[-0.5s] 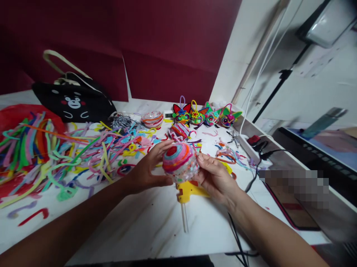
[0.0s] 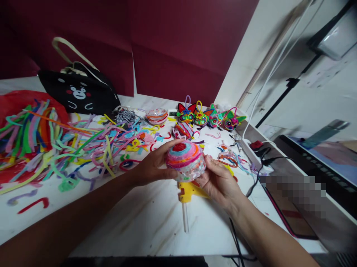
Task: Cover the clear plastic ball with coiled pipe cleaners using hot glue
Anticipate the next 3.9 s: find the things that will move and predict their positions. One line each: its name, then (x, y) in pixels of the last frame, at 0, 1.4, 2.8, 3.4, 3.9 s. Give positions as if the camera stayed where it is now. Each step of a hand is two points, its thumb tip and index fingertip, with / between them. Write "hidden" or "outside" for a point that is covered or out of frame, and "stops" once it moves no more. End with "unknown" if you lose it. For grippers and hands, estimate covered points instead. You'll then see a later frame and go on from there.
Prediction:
clear plastic ball with colorful coils: (185, 161) (161, 152) (167, 158) stops
yellow hot glue gun: (189, 191) (202, 186) (202, 195) (206, 194) (206, 195)
left hand: (179, 176)/(185, 142) (160, 153)/(162, 140) (170, 169)/(167, 145) stops
right hand: (204, 158)/(201, 160) (201, 192)/(198, 179) (201, 201)/(191, 192) (204, 199)/(196, 193) (206, 200)/(198, 196)

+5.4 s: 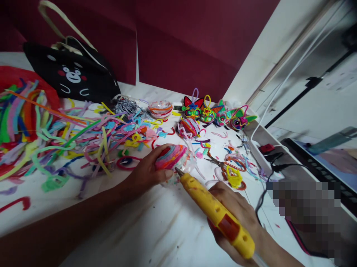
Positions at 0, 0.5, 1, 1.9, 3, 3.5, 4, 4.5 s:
clear plastic ball with colorful coils: (173, 161) (173, 163) (175, 164) (175, 164) (175, 164) (168, 154) (163, 146) (168, 152)
yellow hot glue gun: (218, 214) (226, 201) (226, 204) (223, 211) (232, 188) (183, 204) (182, 209) (182, 209)
pale pink pipe cleaner: (191, 149) (191, 149) (191, 149) (191, 149) (191, 149) (191, 149) (193, 151) (228, 143)
right hand: (212, 215)/(207, 212) (219, 202)/(214, 201) (219, 205)/(214, 206) (218, 209)/(214, 213) (222, 192)/(221, 195) (189, 218)/(185, 199) (197, 168)/(200, 171) (207, 156)/(208, 157)

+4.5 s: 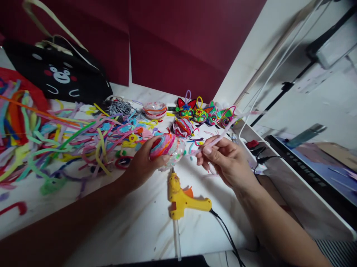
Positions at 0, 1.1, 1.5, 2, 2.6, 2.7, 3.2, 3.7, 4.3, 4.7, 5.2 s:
clear plastic ball with colorful coils: (167, 150) (169, 154) (169, 155) (168, 155) (167, 157) (167, 157) (167, 159) (169, 160) stops
pale pink pipe cleaner: (220, 137) (207, 131) (207, 131) (207, 131) (213, 131) (214, 132) (212, 129) (206, 126) (205, 126) (201, 129) (191, 134)
left hand: (169, 153)/(163, 138) (171, 159)/(167, 142) (171, 159)/(166, 141) (172, 159)/(168, 143) (167, 162)/(165, 142) (167, 162)/(165, 142) (167, 164)/(166, 141) (167, 168)/(170, 141) (165, 172)/(171, 143) stops
right hand: (203, 149)/(204, 151) (185, 146)/(187, 149) (186, 146)/(187, 148) (184, 147)/(186, 151) (180, 151)/(182, 153) (179, 151)/(182, 153) (178, 154)/(186, 154) (184, 155)/(191, 152) (185, 157)/(192, 154) (185, 157)/(193, 155) (185, 158)/(192, 145)

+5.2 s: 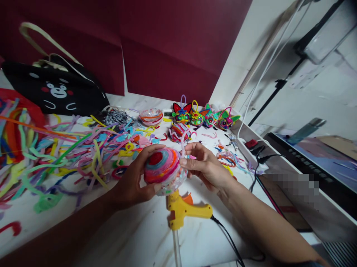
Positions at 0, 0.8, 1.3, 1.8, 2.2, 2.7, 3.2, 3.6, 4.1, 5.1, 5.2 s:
clear plastic ball with colorful coils: (165, 171) (166, 170) (168, 165) (166, 163) (165, 165) (161, 164) (153, 156) (150, 153) (149, 152) (160, 162) (160, 163)
yellow hot glue gun: (180, 211) (180, 211) (180, 211) (180, 211) (180, 211) (180, 211) (180, 211) (178, 207) (194, 190) (203, 193) (202, 193)
pale pink pipe cleaner: (184, 141) (182, 142) (185, 140) (185, 144) (185, 148) (191, 142) (180, 134) (172, 130) (171, 127) (189, 149) (189, 149)
left hand: (161, 183)/(163, 149) (162, 186)/(166, 151) (162, 185)/(164, 144) (171, 176)/(163, 144) (172, 175)/(164, 147) (167, 171)/(161, 146) (159, 159)/(155, 141) (155, 154)/(151, 136) (154, 153)/(150, 136) (166, 172)/(162, 147) (167, 173)/(162, 148)
right hand: (178, 166)/(187, 151) (181, 165)/(182, 145) (182, 161)/(185, 142) (173, 169)/(184, 149) (171, 172)/(182, 151) (171, 164)/(176, 151) (185, 178)/(183, 174) (193, 220)/(183, 203) (197, 199)/(192, 188) (202, 202)/(199, 200) (203, 204)/(200, 201)

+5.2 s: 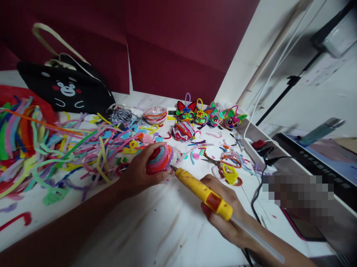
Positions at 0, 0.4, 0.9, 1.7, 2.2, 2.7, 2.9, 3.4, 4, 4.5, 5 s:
clear plastic ball with colorful coils: (162, 161) (162, 161) (163, 161) (163, 162) (164, 164) (164, 164) (164, 165) (164, 166) (165, 168) stops
yellow hot glue gun: (205, 194) (203, 197) (206, 192) (206, 195) (209, 191) (209, 194) (207, 197) (213, 189) (213, 190) (213, 190) (215, 187)
pale pink pipe cleaner: (192, 148) (193, 151) (192, 152) (194, 155) (195, 155) (195, 157) (195, 157) (195, 157) (197, 158) stops
left hand: (169, 171)/(165, 146) (169, 172)/(166, 145) (170, 172)/(166, 146) (170, 173)/(167, 148) (171, 173)/(167, 150) (171, 174)/(168, 151) (171, 174)/(168, 151) (172, 175)/(169, 152) (172, 177)/(171, 154) (171, 178)/(171, 154) (171, 181)/(172, 155)
right hand: (205, 205)/(202, 202) (204, 207)/(201, 203) (205, 202)/(206, 203) (206, 204)/(208, 205) (208, 201)/(210, 203) (208, 203)/(210, 203) (208, 208)/(207, 206) (211, 200)/(212, 201) (211, 200)/(213, 201) (211, 201)/(214, 203) (212, 200)/(218, 201)

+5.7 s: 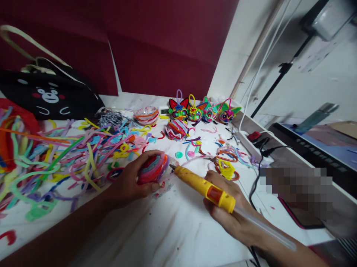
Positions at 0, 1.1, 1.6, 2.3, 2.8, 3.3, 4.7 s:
clear plastic ball with colorful coils: (156, 171) (156, 170) (156, 170) (155, 170) (154, 169) (147, 159) (159, 178)
yellow hot glue gun: (206, 189) (201, 201) (201, 203) (205, 192) (210, 190) (187, 205) (186, 212)
pale pink pipe cleaner: (191, 159) (191, 160) (191, 160) (189, 159) (187, 156) (176, 137) (185, 153)
left hand: (162, 183)/(162, 156) (162, 180)/(162, 156) (162, 180)/(162, 156) (161, 180)/(162, 155) (159, 178)/(159, 154) (150, 162)/(147, 143) (158, 188)/(164, 158)
right hand: (205, 201)/(210, 202) (206, 208)/(204, 210) (205, 210)/(202, 211) (206, 202)/(209, 202) (210, 198)/(209, 198) (198, 214)/(187, 202) (171, 158)/(175, 159)

